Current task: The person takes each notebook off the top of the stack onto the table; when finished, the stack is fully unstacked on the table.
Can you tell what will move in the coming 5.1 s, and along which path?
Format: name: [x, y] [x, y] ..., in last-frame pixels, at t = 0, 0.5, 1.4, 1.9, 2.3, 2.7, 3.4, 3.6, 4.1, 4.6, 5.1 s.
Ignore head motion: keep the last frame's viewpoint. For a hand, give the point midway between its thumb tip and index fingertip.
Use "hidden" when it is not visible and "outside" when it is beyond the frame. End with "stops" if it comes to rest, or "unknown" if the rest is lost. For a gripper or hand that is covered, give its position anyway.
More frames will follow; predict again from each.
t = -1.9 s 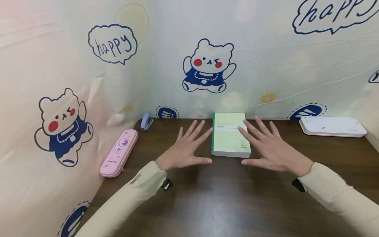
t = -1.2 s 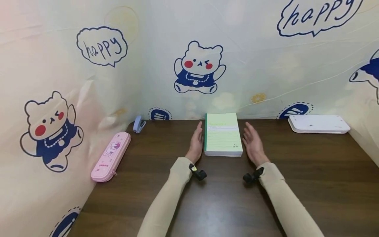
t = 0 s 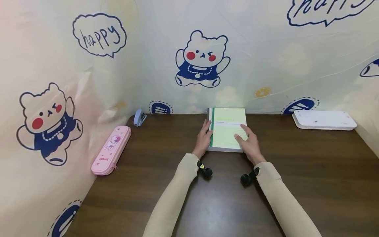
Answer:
green notebook: [229, 128] [243, 128] [265, 133] stops
beige notebook with gray spine: [210, 128] [210, 128] [210, 128] [210, 128] [210, 128] [232, 126] [234, 123] [224, 118] [186, 127] [192, 133] [191, 133]
left hand: [205, 124] [206, 124] [206, 124] [206, 125] [205, 125] [204, 124] [215, 125] [205, 120] [171, 128] [178, 135] [205, 126]
right hand: [233, 129] [250, 129] [271, 135] unknown

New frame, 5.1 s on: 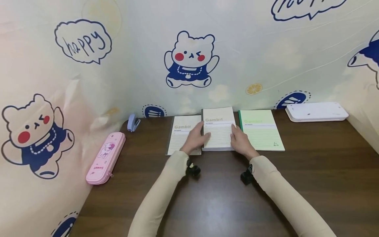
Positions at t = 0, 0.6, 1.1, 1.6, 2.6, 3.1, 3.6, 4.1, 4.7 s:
beige notebook with gray spine: [219, 127] [219, 126] [218, 124] [187, 130] [152, 137] stops

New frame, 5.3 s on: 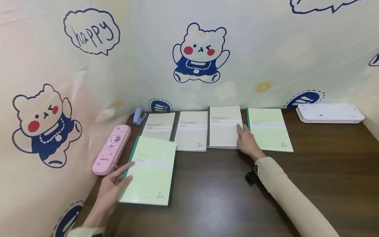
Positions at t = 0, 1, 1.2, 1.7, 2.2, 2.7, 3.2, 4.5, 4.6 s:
green notebook: [148, 169] [143, 185] stops
beige notebook with gray spine: [225, 126] [225, 126] [225, 126] [225, 126] [229, 127] [228, 124] [205, 131] [188, 185] [188, 185]
left hand: [128, 167] [127, 179] [150, 153] [212, 125] [213, 124] [211, 119] [188, 128] [173, 183] [175, 176]

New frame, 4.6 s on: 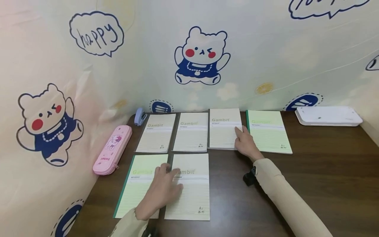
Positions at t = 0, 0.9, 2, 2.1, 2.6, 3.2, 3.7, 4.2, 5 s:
beige notebook with gray spine: [226, 128] [226, 128] [248, 137] [251, 148] [245, 188] [242, 187] stops
green notebook: hidden hidden [226, 127] [226, 127] [226, 127] [226, 127] [226, 127] [225, 127] [247, 125]
left hand: [176, 176] [208, 126] stops
right hand: [232, 131] [228, 130] [256, 142] [260, 152] [251, 188] [245, 179] [227, 133] [226, 135] [252, 127]

